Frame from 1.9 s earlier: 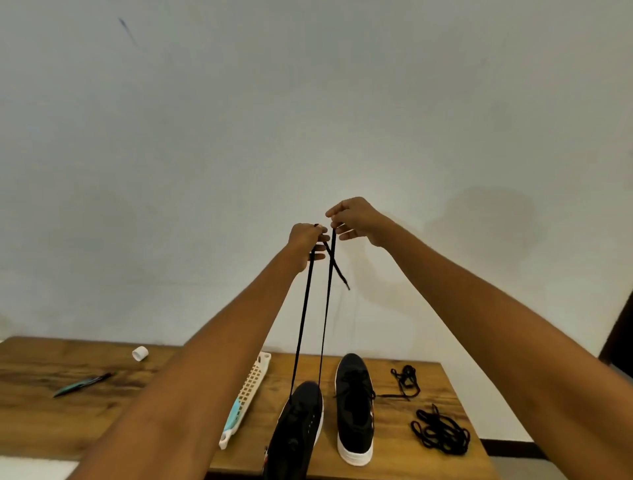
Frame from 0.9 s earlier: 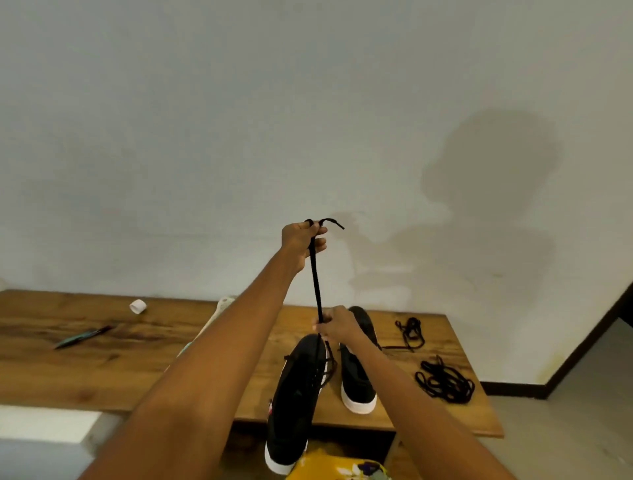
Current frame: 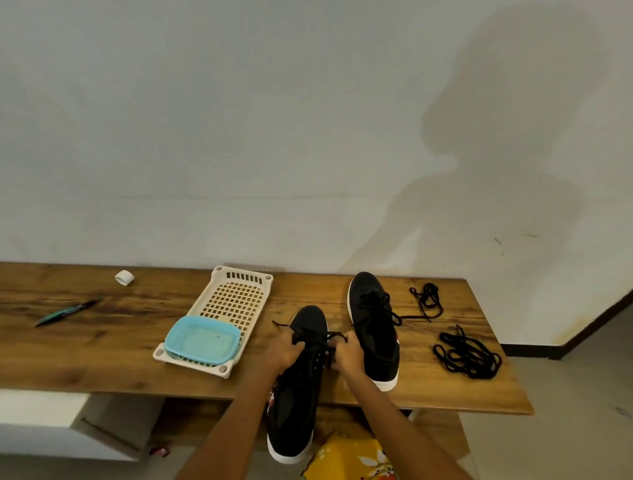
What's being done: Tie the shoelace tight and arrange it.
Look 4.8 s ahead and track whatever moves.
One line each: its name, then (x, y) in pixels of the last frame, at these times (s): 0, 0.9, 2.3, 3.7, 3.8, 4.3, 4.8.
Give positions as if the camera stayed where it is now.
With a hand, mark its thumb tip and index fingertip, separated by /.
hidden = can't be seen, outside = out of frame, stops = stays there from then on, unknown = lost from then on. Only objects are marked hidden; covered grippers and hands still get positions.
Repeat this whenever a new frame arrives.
black shoelace: (315, 337) (263, 313) (300, 317) (297, 335) (297, 329) (312, 343) (317, 345)
left hand: (302, 343)/(296, 338) (240, 248)/(252, 253) (303, 323)/(307, 332) (294, 329)/(299, 323) (286, 329)/(292, 323) (305, 347)/(307, 347) (311, 344)/(311, 341)
right hand: (334, 341)/(334, 344) (338, 300)/(334, 302) (315, 306)/(295, 323) (296, 326)/(302, 320) (300, 337)/(305, 326) (325, 354)/(315, 353) (326, 354)/(313, 356)

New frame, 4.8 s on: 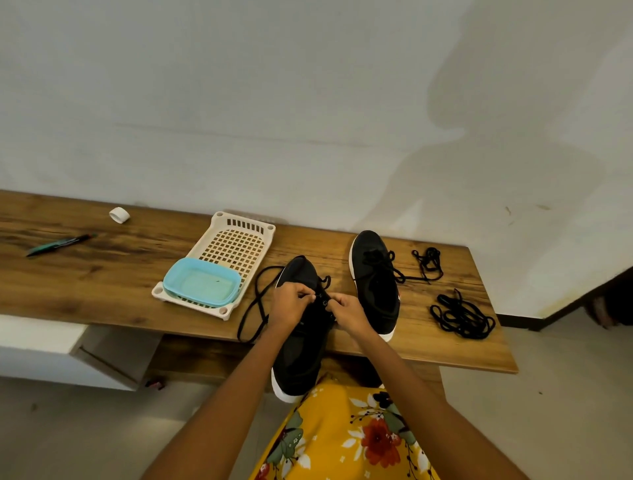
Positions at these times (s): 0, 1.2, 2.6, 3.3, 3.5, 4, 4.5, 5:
black sneaker with white sole: (302, 332) (297, 334) (294, 320) stops
black shoelace: (318, 295) (324, 244) (308, 275) (309, 286) (303, 281) (318, 270) (320, 281) (264, 281)
left hand: (313, 294)/(312, 291) (325, 250)/(324, 259) (300, 266)/(308, 266) (278, 287)/(276, 284) (251, 232)/(257, 231) (278, 283)/(286, 267) (273, 276)/(276, 278) (246, 226)/(250, 227)
right hand: (327, 304)/(314, 305) (361, 209)/(356, 213) (312, 281)/(307, 282) (335, 283)/(325, 281) (334, 284)/(325, 282) (341, 243)/(328, 249) (392, 254)/(386, 254) (337, 289)/(332, 274)

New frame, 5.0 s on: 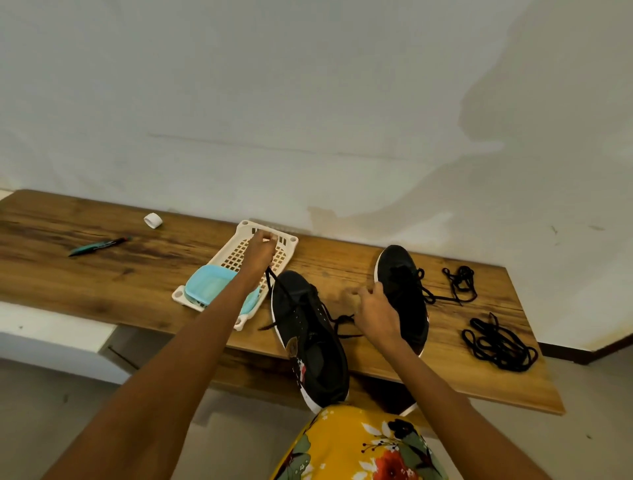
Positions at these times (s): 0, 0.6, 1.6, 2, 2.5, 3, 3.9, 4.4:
black sneaker with white sole: (311, 336) (311, 336) (311, 336) (311, 336) (317, 338) (319, 337) (325, 348) (321, 350)
black shoelace: (287, 294) (310, 253) (314, 270) (336, 285) (333, 291) (342, 293) (408, 227) (352, 270)
left hand: (271, 237)/(275, 238) (276, 263)/(286, 254) (291, 245)/(289, 245) (346, 245)/(349, 229) (307, 287)/(294, 266) (299, 311)/(301, 311) (367, 264)/(371, 277) (349, 303)/(343, 290)
right hand: (361, 306)/(357, 290) (320, 225)/(315, 228) (317, 303)/(318, 272) (345, 270)/(351, 265) (322, 301)/(325, 308) (344, 304)/(348, 314) (524, 90)/(502, 95) (412, 220)/(397, 204)

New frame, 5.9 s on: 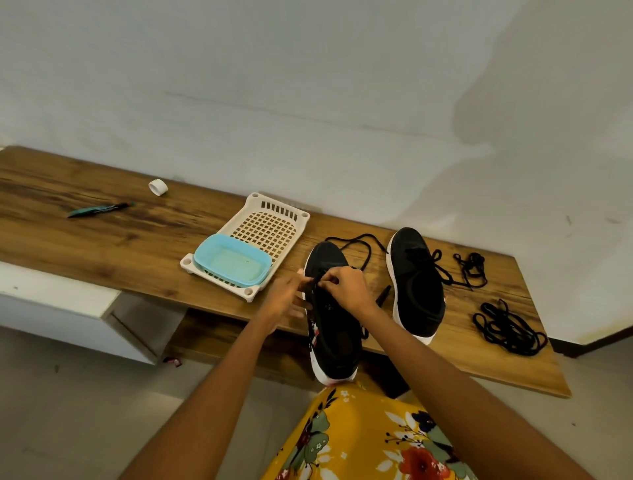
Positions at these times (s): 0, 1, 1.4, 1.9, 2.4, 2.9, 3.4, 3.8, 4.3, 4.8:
black sneaker with white sole: (333, 315) (337, 310) (336, 312) (336, 312) (336, 312) (335, 312) (343, 318) (346, 319) (339, 313) (341, 315)
black shoelace: (321, 280) (337, 223) (333, 222) (319, 233) (334, 243) (348, 270) (356, 279) (360, 282) (358, 271) (380, 249)
left hand: (306, 272)/(315, 278) (325, 265)/(324, 264) (331, 169)/(330, 174) (303, 174)/(301, 173) (327, 249)/(330, 244) (336, 270)/(337, 273) (352, 285)/(351, 286) (358, 286)/(353, 281) (352, 286)/(354, 272) (366, 271)/(360, 275)
right hand: (321, 281)/(319, 281) (378, 92)/(373, 93) (333, 227)/(333, 225) (332, 220)/(331, 220) (327, 253)/(332, 252) (341, 301)/(351, 280) (364, 299)/(358, 290) (362, 297)/(357, 287) (360, 286)/(353, 287) (427, 184)/(420, 183)

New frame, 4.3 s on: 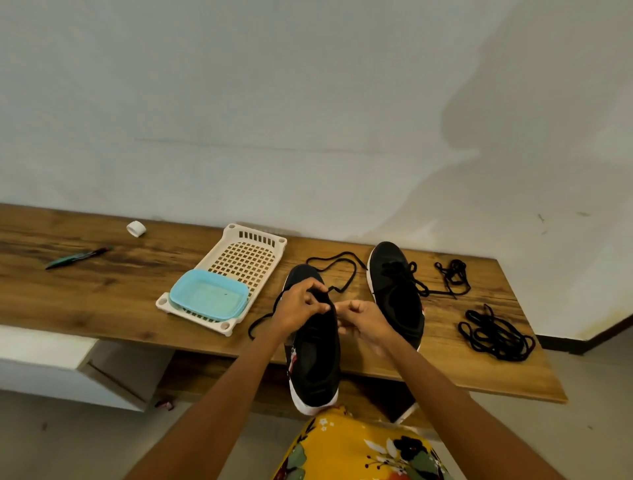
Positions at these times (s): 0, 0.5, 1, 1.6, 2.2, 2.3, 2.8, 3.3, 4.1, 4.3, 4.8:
black shoelace: (332, 293) (346, 269) (352, 262) (347, 245) (344, 287) (339, 304) (295, 314) (297, 314) (289, 268) (296, 238) (280, 294)
left hand: (327, 309)/(328, 294) (338, 292)/(335, 296) (350, 271)/(342, 260) (355, 178)/(369, 180) (315, 327)/(300, 306) (310, 323)/(301, 310) (294, 328)/(291, 319) (288, 318)/(296, 313) (294, 309)/(309, 297) (303, 303)/(305, 300) (265, 276)/(262, 270)
right hand: (335, 308)/(329, 309) (383, 201)/(376, 201) (369, 205)/(364, 203) (348, 264)/(340, 260) (358, 284)/(357, 279) (351, 296)/(353, 293) (303, 316)/(303, 310) (299, 315)/(302, 309) (279, 211)/(281, 211) (304, 107)/(301, 110) (295, 257)/(291, 263)

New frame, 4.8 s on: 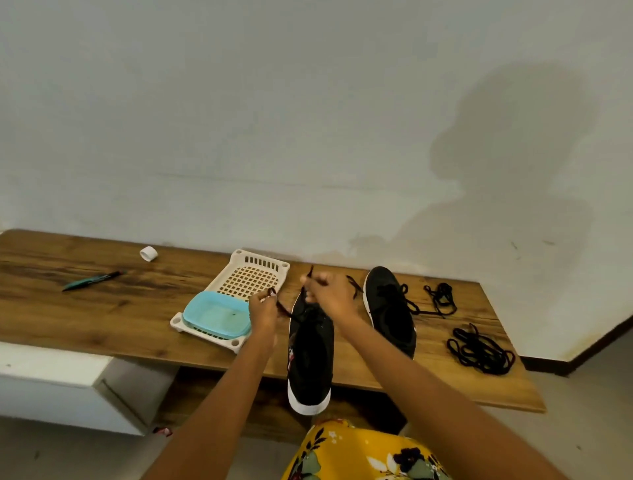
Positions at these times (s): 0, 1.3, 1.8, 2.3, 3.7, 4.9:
black shoelace: (289, 312) (356, 252) (418, 199) (377, 363) (301, 317) (309, 280)
left hand: (275, 296)/(272, 290) (333, 274)/(328, 253) (380, 279)/(390, 285) (368, 261)/(374, 255) (297, 313)/(297, 316) (306, 311)/(307, 309)
right hand: (303, 278)/(301, 283) (372, 171)/(365, 179) (459, 56)/(442, 68) (410, 205)/(415, 212) (304, 313)/(308, 307) (316, 204)/(313, 205)

